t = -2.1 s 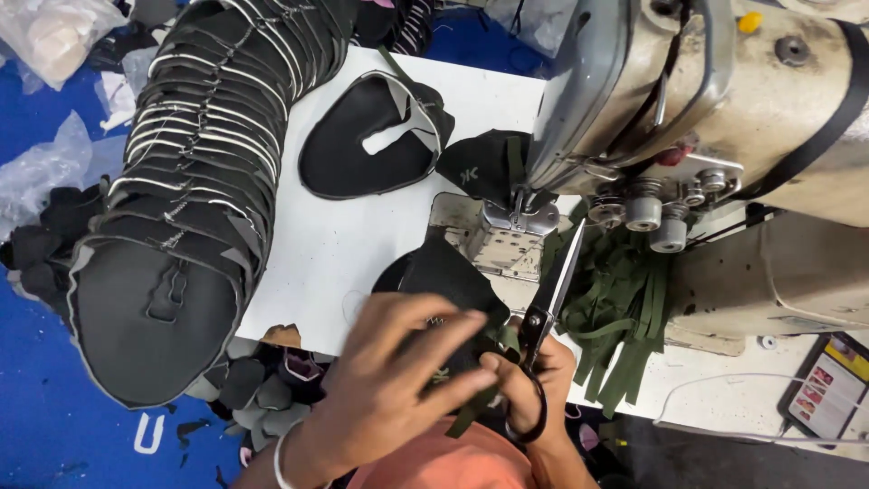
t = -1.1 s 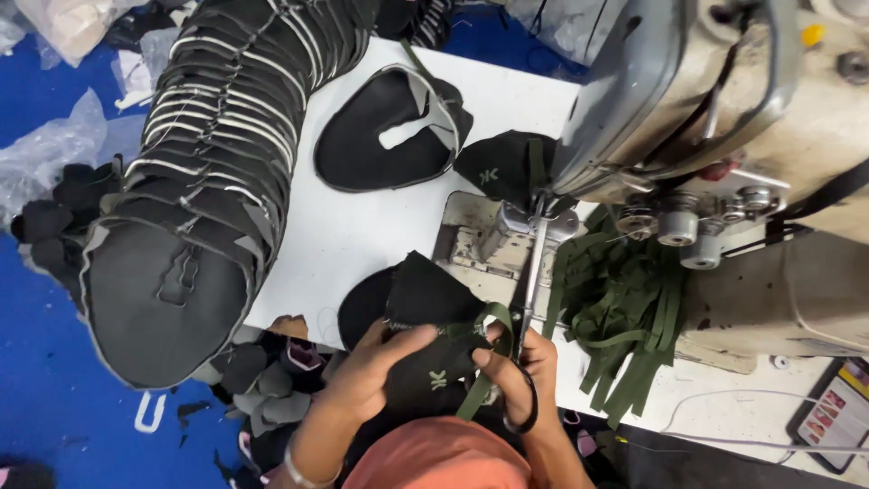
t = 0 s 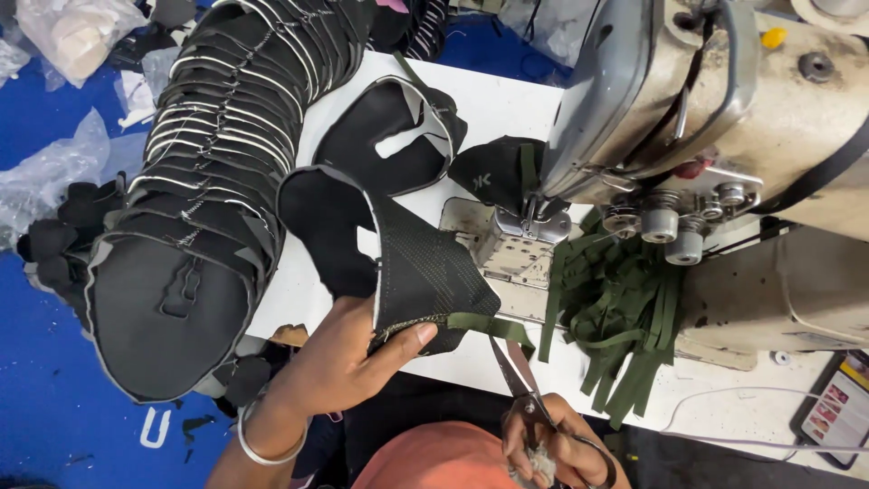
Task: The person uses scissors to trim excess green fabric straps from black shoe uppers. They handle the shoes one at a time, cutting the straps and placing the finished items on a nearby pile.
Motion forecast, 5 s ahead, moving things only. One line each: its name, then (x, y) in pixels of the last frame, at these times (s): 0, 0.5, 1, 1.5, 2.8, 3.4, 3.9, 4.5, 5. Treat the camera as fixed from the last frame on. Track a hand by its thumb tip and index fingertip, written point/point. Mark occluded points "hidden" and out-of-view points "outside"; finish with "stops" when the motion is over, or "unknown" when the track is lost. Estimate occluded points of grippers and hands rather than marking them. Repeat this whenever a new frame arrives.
black-handled scissors: (532, 402) (533, 405) (533, 402) (518, 415) (509, 315) (525, 421) (530, 409) (488, 413) (466, 345)
black shoe upper: (387, 265) (390, 252) (391, 242) (409, 250) (450, 252) (436, 245) (429, 243) (413, 279) (417, 298)
green fabric strap: (489, 326) (481, 330) (480, 333) (466, 347) (456, 355) (427, 326) (425, 375) (392, 361) (406, 380)
left hand: (429, 332)/(430, 317) (426, 333)/(428, 316) (422, 334)/(418, 324) (413, 334)/(410, 325) (439, 314)/(426, 312) (451, 308)/(442, 311) (452, 337)/(448, 321) (418, 345)/(414, 330) (428, 339)/(423, 324)
right hand: (565, 436)/(512, 441) (564, 428)/(512, 438) (567, 426)/(512, 438) (554, 459)/(510, 467) (479, 335)/(483, 338) (562, 453)/(519, 480) (569, 419)/(522, 456) (484, 464)/(481, 440) (453, 380)/(448, 379)

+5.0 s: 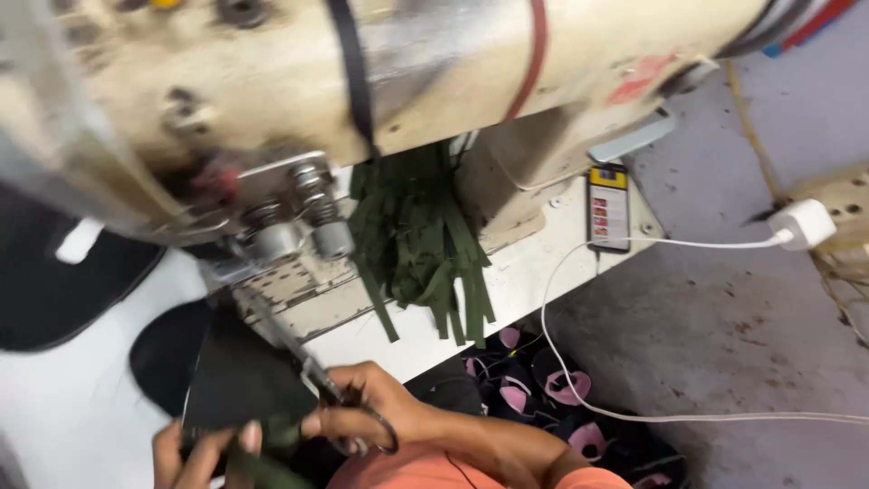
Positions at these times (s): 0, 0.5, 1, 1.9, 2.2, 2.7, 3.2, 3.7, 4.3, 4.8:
black-handled scissors: (315, 372) (358, 328) (332, 327) (388, 408) (389, 404) (392, 395) (355, 332) (358, 337) (384, 413) (389, 341)
black shoe upper: (224, 374) (194, 307) (203, 349) (186, 348) (188, 346) (194, 343) (245, 338) (217, 346) (192, 360) (213, 356)
green fabric strap: (265, 459) (234, 438) (244, 426) (270, 410) (272, 409) (281, 429) (287, 451) (262, 451) (248, 433) (251, 459)
left hand: (263, 404)/(248, 394) (191, 379)/(190, 371) (226, 403)/(216, 400) (275, 377)/(258, 377) (274, 376)/(259, 375) (282, 408)/(285, 396) (270, 413)/(261, 412) (281, 407)/(265, 397) (260, 389)/(246, 384) (278, 414)/(266, 406)
right hand: (317, 419)/(319, 415) (346, 357)/(347, 362) (315, 370)/(319, 377) (401, 439)/(402, 450) (398, 426)/(396, 438) (399, 419)/(400, 424) (337, 379)/(342, 382) (351, 371)/(351, 373) (401, 435)/(403, 453) (375, 402)/(381, 397)

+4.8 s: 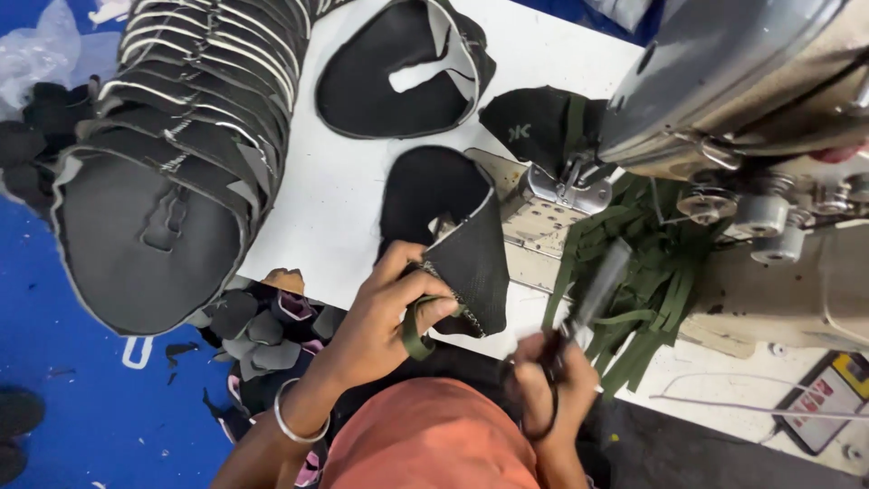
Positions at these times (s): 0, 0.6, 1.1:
black-handled scissors: (570, 333) (556, 317) (535, 313)
black shoe upper: (445, 234) (472, 246) (450, 228)
green fabric strap: (413, 330) (389, 302) (454, 314)
left hand: (458, 315)/(450, 302) (396, 259)/(392, 252) (446, 304)/(449, 269)
right hand: (528, 369)/(518, 368) (524, 327)/(523, 340) (513, 322)/(507, 333)

